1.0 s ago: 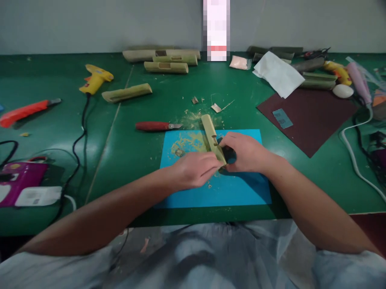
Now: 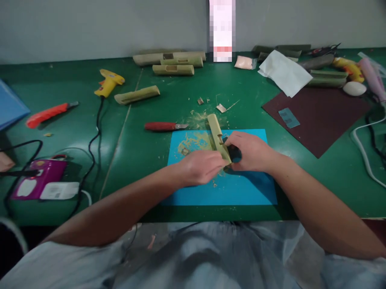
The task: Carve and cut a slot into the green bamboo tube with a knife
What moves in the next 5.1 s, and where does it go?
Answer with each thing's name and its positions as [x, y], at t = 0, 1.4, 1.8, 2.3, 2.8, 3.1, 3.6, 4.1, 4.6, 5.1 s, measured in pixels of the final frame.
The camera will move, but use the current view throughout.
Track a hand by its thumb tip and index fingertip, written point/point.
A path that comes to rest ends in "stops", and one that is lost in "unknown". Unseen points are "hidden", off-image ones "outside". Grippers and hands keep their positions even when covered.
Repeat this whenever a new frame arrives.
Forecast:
small scraper blade: hidden [221, 152] [222, 155] [225, 158] hidden hidden hidden hidden hidden [225, 160]

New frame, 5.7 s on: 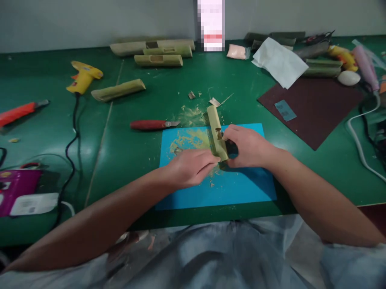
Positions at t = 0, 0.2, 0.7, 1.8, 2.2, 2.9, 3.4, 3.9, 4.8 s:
left hand: [220, 161]/[223, 163] [220, 161]/[223, 163] [220, 155]/[224, 154] [214, 161]/[220, 156] [218, 160]/[224, 157] [218, 160]/[224, 158] [217, 159]/[223, 158] [217, 159]/[223, 159] [216, 156]/[222, 155]
right hand: [229, 160]/[228, 147] [230, 159]/[228, 146] [233, 157]/[231, 143] [228, 160]/[223, 141] [228, 159]/[224, 144] [227, 159]/[224, 145] [227, 158]/[223, 145] stops

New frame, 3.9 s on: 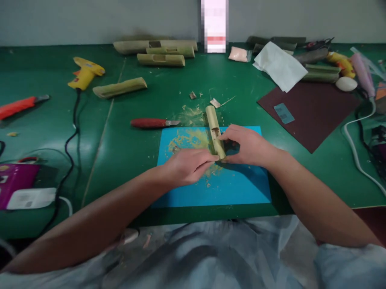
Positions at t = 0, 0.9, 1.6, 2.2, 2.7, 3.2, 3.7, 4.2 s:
small scraper blade: [217, 159] [223, 153] [222, 158] [226, 153] [216, 157] [217, 157] [222, 159] [221, 156]

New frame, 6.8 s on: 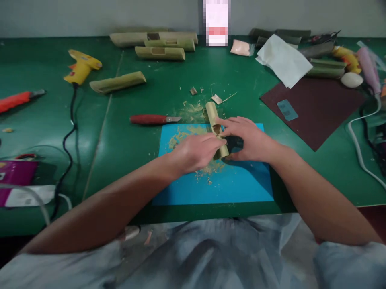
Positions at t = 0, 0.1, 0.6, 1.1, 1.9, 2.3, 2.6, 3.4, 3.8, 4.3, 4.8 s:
small scraper blade: [223, 142] [217, 148] [223, 142] [217, 145] [218, 145] [225, 145] [227, 149] [218, 156] [218, 145] [216, 146] [222, 141]
left hand: [212, 151]/[220, 148] [211, 151]/[220, 147] [213, 150]/[221, 147] [211, 149]/[219, 145] [212, 150]/[220, 147] [214, 153]/[222, 150] [214, 157]/[223, 154] [214, 158]/[223, 156] [212, 151]/[220, 149] stops

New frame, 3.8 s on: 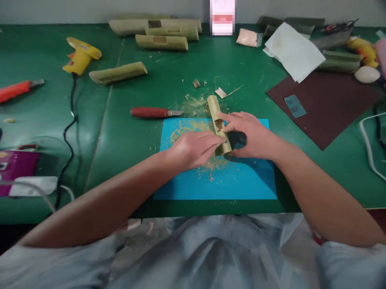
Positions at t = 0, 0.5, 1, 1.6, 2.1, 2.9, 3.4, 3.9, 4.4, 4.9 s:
small scraper blade: [223, 140] [221, 142] [227, 136] [222, 137] [224, 141] [225, 144] [223, 148] [227, 149] [227, 154] [222, 151]
left hand: [217, 147]/[225, 145] [216, 145]/[224, 142] [217, 146]/[225, 144] [215, 144]/[223, 143] [218, 146]/[225, 144] [218, 150]/[227, 147] [219, 152]/[227, 149] [219, 155]/[228, 152] [218, 159]/[227, 155] [218, 156]/[226, 152]

